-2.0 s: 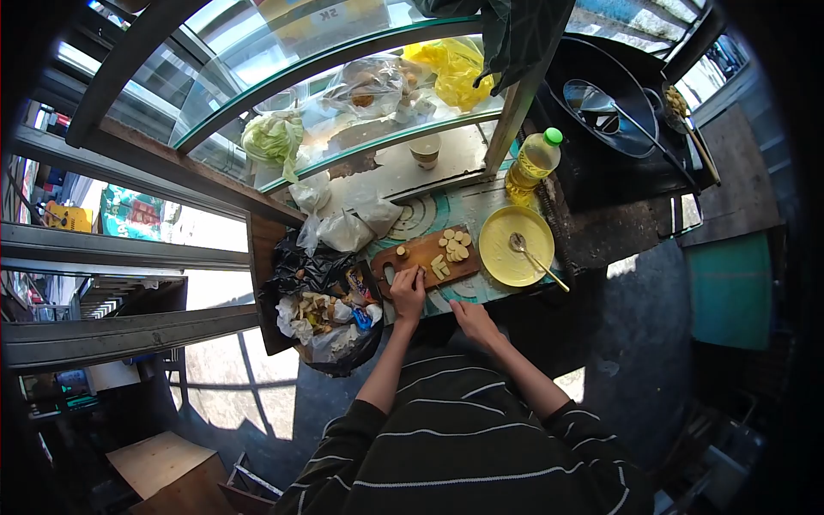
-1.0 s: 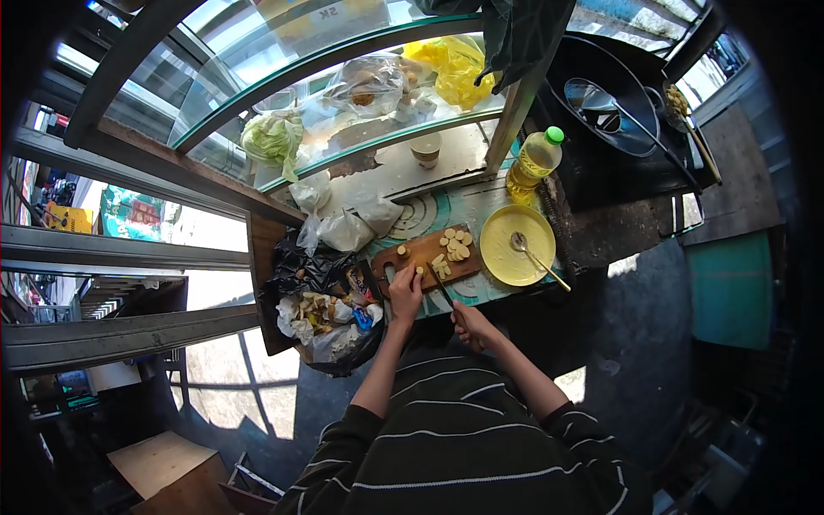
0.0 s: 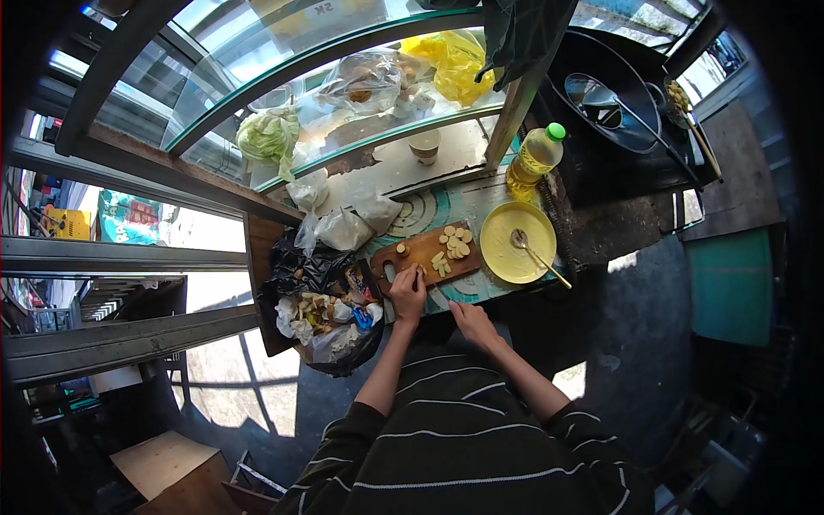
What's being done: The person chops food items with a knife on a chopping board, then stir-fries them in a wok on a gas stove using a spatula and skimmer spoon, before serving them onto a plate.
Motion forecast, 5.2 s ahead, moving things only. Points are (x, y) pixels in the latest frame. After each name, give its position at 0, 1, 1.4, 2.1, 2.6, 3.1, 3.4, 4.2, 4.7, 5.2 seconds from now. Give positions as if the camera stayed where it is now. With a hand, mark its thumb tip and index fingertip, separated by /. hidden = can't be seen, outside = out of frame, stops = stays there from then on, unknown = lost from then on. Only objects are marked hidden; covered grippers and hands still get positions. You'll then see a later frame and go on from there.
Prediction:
kitchen knife: (439, 292) (446, 287) (454, 285) (482, 295) (485, 293) (478, 285) (470, 287) (430, 287) (448, 286) (437, 293)
short ginger chunk: (420, 270) (417, 275) (407, 266) (404, 267) (404, 267) (404, 267) (404, 267) (417, 258) (431, 252) (431, 252)
short ginger chunk: (400, 248) (400, 248) (400, 248) (400, 248) (400, 248) (400, 248) (400, 248) (402, 251) (414, 265) (416, 271)
bunch of ginger peelings: (440, 264) (440, 264) (440, 264) (439, 261) (435, 258) (364, 271) (304, 311) hidden hidden hidden
left hand: (420, 273)/(416, 264) (414, 277)/(412, 266) (413, 270)/(407, 258) (441, 263)/(433, 251) (448, 265)/(440, 258) (375, 270)/(367, 260) (315, 308)/(308, 303) (408, 257)/(401, 244) (413, 269)/(408, 260) (414, 275)/(410, 265)
right hand: (453, 302)/(458, 313) (459, 295)/(459, 317) (463, 297)/(467, 302) (496, 310)/(500, 312) (500, 309)/(504, 311) (493, 300)/(497, 303) (478, 296)/(483, 298) (440, 294)/(438, 309) (453, 292)/(450, 308) (448, 304)/(452, 314)

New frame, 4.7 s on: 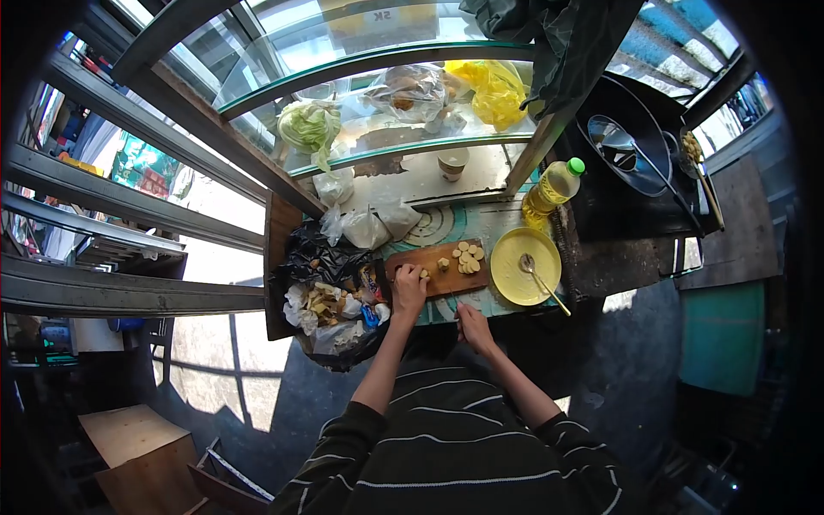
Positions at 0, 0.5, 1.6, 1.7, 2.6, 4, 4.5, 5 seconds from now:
kitchen knife: (456, 297) (444, 303) (445, 303) (446, 302) (443, 304) (445, 308) stops
right hand: (460, 304)/(455, 319) (454, 314)/(455, 325) (456, 314)/(457, 334) (456, 313)/(456, 334) (451, 311)/(455, 325) (450, 317)/(454, 335) stops

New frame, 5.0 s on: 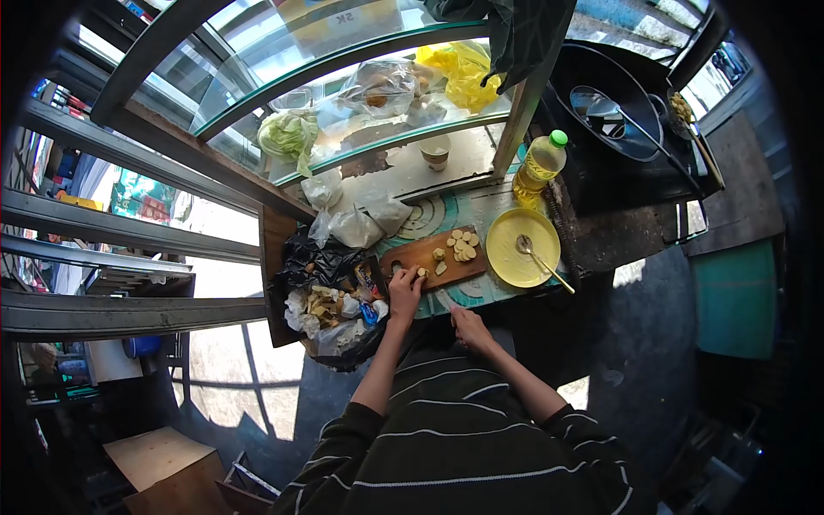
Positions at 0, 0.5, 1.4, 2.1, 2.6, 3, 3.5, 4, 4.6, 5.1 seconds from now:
kitchen knife: (445, 300) (445, 293) (472, 294) (449, 301) (447, 297) (446, 296) (451, 295) (469, 297) (463, 298) (455, 298)
left hand: (423, 277)/(418, 266) (423, 277)/(416, 266) (441, 276)/(439, 264) (426, 278)/(422, 266) (427, 278)/(421, 267) (426, 278)/(420, 267) (432, 284)/(427, 267) (441, 283)/(437, 267) (422, 276)/(415, 261) (424, 275)/(419, 264)
right hand: (454, 305)/(456, 325) (456, 301)/(456, 322) (486, 314)/(492, 316) (461, 309)/(459, 322) (457, 309)/(457, 322) (455, 306)/(458, 321) (462, 313)/(466, 315) (479, 318)/(487, 319) (470, 311)/(474, 314) (461, 304)/(465, 315)

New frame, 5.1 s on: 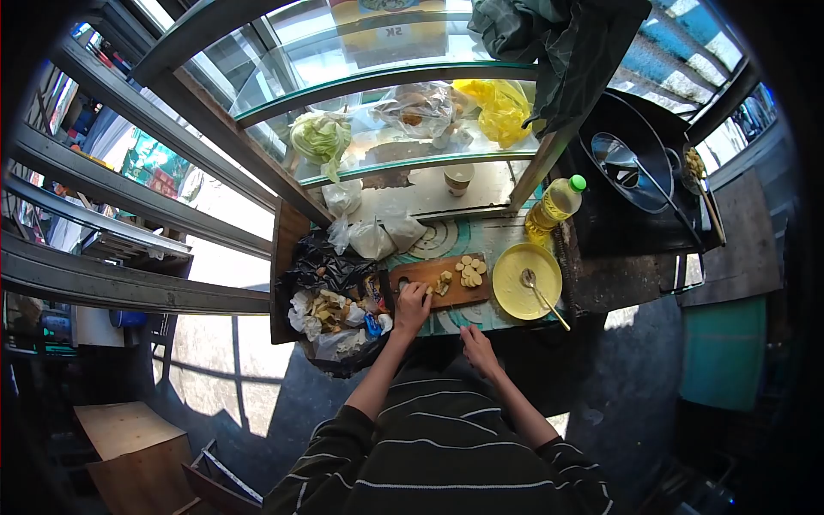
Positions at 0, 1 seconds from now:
right hand: (463, 327)/(464, 338) (448, 324)/(449, 331)

